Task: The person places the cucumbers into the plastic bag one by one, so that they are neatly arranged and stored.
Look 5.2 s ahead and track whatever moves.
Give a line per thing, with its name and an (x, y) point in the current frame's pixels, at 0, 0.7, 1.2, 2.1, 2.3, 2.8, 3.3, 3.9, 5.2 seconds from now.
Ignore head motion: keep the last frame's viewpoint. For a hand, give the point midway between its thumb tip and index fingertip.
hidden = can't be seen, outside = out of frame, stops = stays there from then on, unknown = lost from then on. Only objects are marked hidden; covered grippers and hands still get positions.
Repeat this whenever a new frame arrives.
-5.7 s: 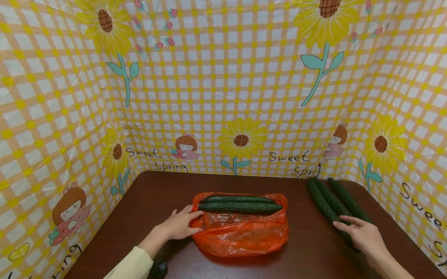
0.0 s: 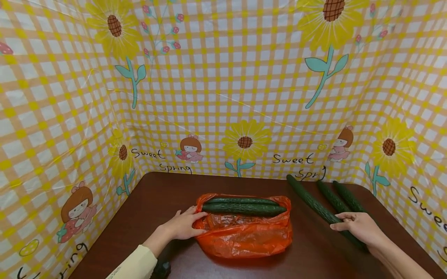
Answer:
long green cucumber: hidden (311, 207) (294, 203) (265, 205) (260, 206) (250, 215) (242, 216) (239, 216) (237, 218)

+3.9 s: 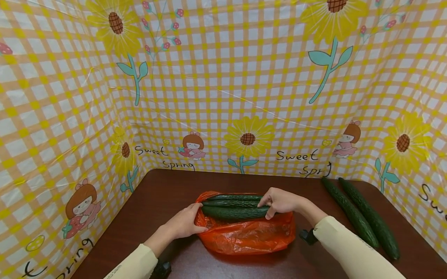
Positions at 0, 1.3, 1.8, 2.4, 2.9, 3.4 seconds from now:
right hand: (272, 212) (271, 213) (272, 211) (284, 201) (301, 199) (317, 198)

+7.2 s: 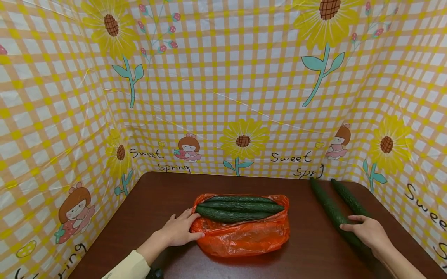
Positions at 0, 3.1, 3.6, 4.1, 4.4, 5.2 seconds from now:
long green cucumber: hidden hidden hidden (321, 201) (315, 197) (294, 193)

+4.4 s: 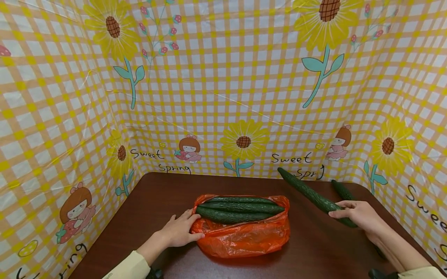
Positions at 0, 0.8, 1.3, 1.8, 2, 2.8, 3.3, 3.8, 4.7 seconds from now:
long green cucumber: (315, 198) (295, 194) (278, 194) (264, 197) (258, 199) (246, 199) stops
right hand: (341, 205) (324, 201) (308, 200) (294, 198) (289, 200) (278, 198) (275, 199) (275, 198) (262, 198)

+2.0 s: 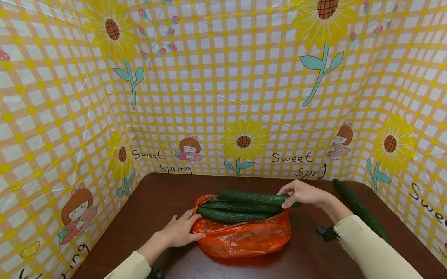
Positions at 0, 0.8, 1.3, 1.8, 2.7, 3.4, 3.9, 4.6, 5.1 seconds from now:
long green cucumber: (258, 198) (246, 199) (243, 200) stops
right hand: (289, 199) (279, 197) (276, 198) (275, 198) (263, 198) (262, 198) (262, 196) (273, 190) (287, 188)

